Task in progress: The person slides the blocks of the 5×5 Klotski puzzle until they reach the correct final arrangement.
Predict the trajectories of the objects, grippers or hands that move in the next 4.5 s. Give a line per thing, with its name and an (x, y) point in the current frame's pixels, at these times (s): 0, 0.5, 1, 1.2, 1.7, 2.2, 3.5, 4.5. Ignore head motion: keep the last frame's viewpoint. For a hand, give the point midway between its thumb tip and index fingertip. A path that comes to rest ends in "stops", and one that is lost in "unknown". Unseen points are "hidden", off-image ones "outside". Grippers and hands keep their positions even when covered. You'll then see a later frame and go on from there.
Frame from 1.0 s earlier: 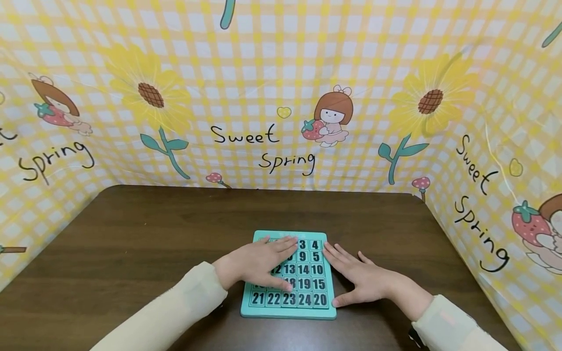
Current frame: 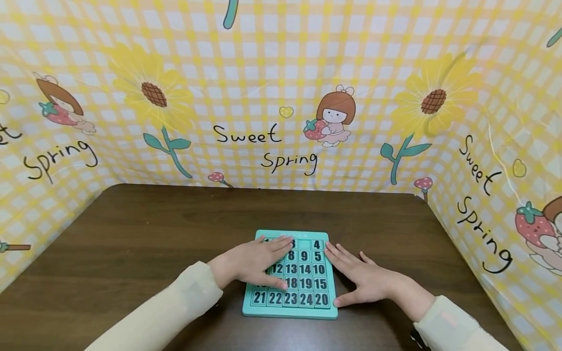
teal number 4 tile: (317, 245) (317, 245) (317, 245) (315, 245) (309, 245) (304, 245) stops
teal number 5 tile: (318, 256) (318, 256) (318, 256) (318, 256) (318, 256) (318, 256) hidden (317, 245)

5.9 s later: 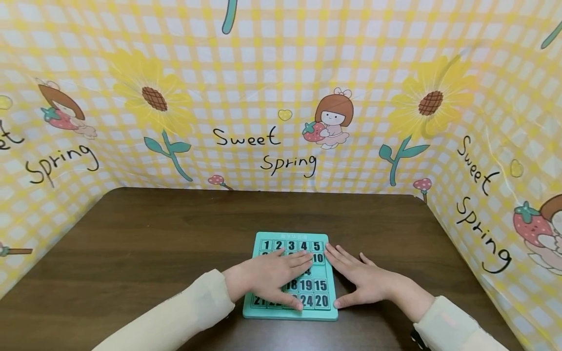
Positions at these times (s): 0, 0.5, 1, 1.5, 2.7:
teal number 15 tile: (321, 286) (321, 286) (320, 279) (319, 272) (318, 270)

